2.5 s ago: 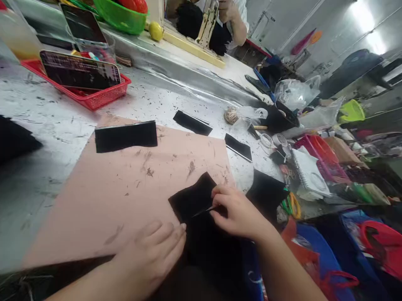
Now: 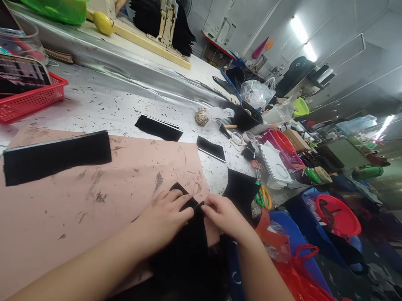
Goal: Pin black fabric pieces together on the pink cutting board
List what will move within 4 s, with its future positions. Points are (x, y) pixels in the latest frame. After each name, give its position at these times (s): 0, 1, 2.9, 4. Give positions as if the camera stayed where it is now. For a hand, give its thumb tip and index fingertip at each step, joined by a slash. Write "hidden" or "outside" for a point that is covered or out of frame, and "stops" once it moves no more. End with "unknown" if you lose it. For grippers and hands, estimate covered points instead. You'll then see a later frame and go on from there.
large black fabric panel: (183, 251) (181, 250) (134, 201) (141, 216)
short black fabric piece: (178, 192) (180, 192) (140, 144) (133, 165)
long black fabric strip: (58, 157) (58, 157) (138, 288) (143, 289)
left hand: (186, 217)/(187, 217) (177, 220)/(180, 218) outside/(114, 297) outside/(120, 278)
right hand: (204, 207)/(210, 213) (205, 227)/(191, 213) (131, 220)/(131, 196) (140, 227)/(139, 203)

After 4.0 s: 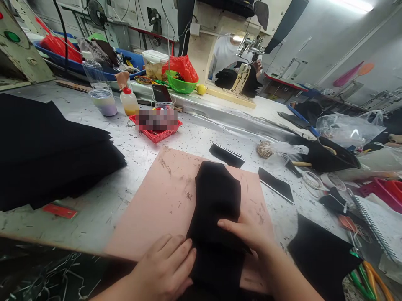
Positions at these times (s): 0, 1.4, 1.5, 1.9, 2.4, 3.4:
large black fabric panel: (215, 213) (214, 211) (215, 211) (214, 206) (213, 204) (210, 202)
short black fabric piece: (215, 173) (211, 172) (210, 170) (211, 170) (210, 166) (213, 166)
long black fabric strip: (217, 269) (218, 266) (218, 266) (218, 263) (221, 260) (208, 258)
left hand: (194, 271)/(198, 252) (193, 281)/(197, 254) (193, 280)/(198, 253) (194, 277)/(197, 252) (216, 280)/(221, 256) (229, 294)/(242, 260)
right hand: (217, 220)/(212, 203) (220, 218)/(216, 206) (222, 224)/(217, 205) (225, 226)/(219, 205) (233, 229)/(225, 204) (232, 227)/(229, 216)

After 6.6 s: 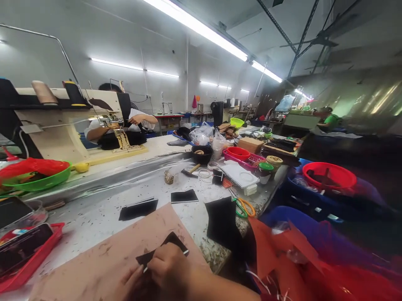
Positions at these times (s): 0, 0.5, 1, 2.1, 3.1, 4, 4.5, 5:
short black fabric piece: (165, 249) (158, 258) (149, 267) hidden (151, 254) (148, 255) (149, 254) (147, 257)
large black fabric panel: (222, 222) (222, 222) (222, 222) (222, 222) (221, 235) (193, 293) stops
right hand: (151, 266)/(153, 271) (152, 283)/(151, 290) (154, 287)/(151, 299) (201, 244)/(202, 241) (215, 221)/(215, 224) (162, 275)/(166, 278) (163, 273)/(166, 277) (170, 266)/(174, 262)

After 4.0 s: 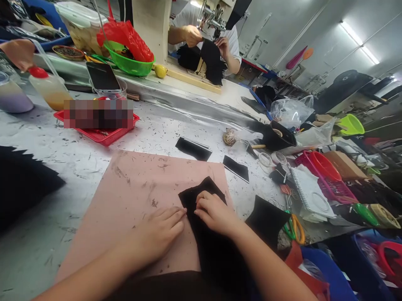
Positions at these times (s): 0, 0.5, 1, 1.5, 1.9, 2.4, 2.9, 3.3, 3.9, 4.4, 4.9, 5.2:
large black fabric panel: (218, 244) (217, 245) (216, 243) (213, 234) (215, 235) (216, 236) (217, 234) (217, 232) (218, 233) (218, 233) (216, 235) (218, 240)
left hand: (173, 227)/(184, 223) (183, 231)/(191, 220) (182, 229)/(191, 217) (184, 229)/(191, 219) (180, 225)/(191, 219) (185, 233)/(197, 224) (196, 215)/(203, 216) (193, 214)/(205, 215) (194, 212)/(203, 215) (194, 212)/(202, 215) (194, 214)/(199, 218) (193, 213)/(198, 218)
right hand: (196, 210)/(199, 215) (197, 210)/(198, 214) (205, 209)/(210, 210) (217, 204)/(221, 202) (219, 208)/(220, 209) (219, 205)/(219, 205) (221, 199)/(224, 199) (228, 196)/(231, 204) (226, 196)/(228, 202) (226, 196)/(227, 198) (222, 219)/(214, 202) (222, 211)/(215, 197)

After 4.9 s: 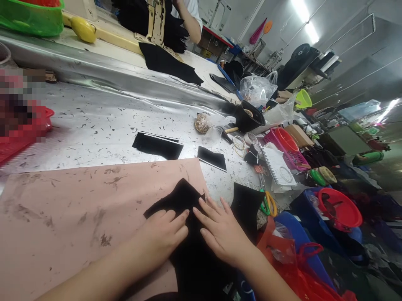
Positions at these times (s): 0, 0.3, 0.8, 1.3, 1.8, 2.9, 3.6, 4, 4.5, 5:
short black fabric piece: (175, 197) (174, 197) (166, 202) (165, 197) (181, 183) (181, 183) (188, 167) (133, 193) (145, 192) (147, 191)
large black fabric panel: (198, 255) (201, 262) (179, 241) (178, 219) (203, 220) (203, 220) (193, 201) (154, 230) (158, 227) (160, 223)
long black fabric strip: (158, 146) (158, 146) (155, 152) (136, 163) outside (173, 287) (165, 284) (168, 289) (169, 289) (171, 284)
left hand: (170, 232)/(177, 234) (168, 232)/(176, 234) (144, 149)/(140, 145) (113, 162)/(123, 160) outside/(101, 295) (150, 266)/(145, 262) outside/(135, 286) outside/(137, 292) outside/(138, 292) outside/(141, 290)
right hand: (203, 229)/(192, 210) (202, 220)/(193, 204) (184, 237)/(175, 215) (190, 196)/(182, 185) (95, 300)/outside (249, 250)/(248, 253) (204, 208)/(201, 199) (168, 239)/(160, 216) stops

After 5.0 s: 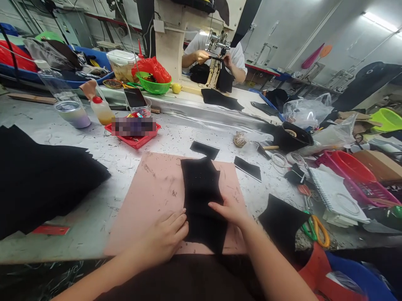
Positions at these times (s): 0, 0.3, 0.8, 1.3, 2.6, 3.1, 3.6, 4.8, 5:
short black fabric piece: (200, 167) (200, 165) (200, 163) (200, 162) (117, 194) hidden hidden hidden hidden
large black fabric panel: (203, 194) (202, 192) (202, 190) (200, 186) (76, 164) (38, 175) outside stops
long black fabric strip: (206, 232) (207, 229) (209, 227) (209, 223) outside hidden hidden hidden hidden
long black fabric strip: (204, 150) (204, 150) (204, 150) (204, 150) (204, 150) (204, 150) (192, 149) (182, 236) (191, 243)
left hand: (181, 234)/(188, 226) (177, 231)/(188, 227) (211, 243)/(210, 226) (210, 242)/(210, 226) outside unknown
right hand: (209, 203)/(205, 189) (215, 206)/(212, 193) (220, 206)/(217, 195) (221, 206)/(220, 196) (216, 186)/(213, 184) (205, 158)/(201, 157) (194, 149)/(191, 146) (189, 207)/(184, 213) (189, 208)/(184, 214)

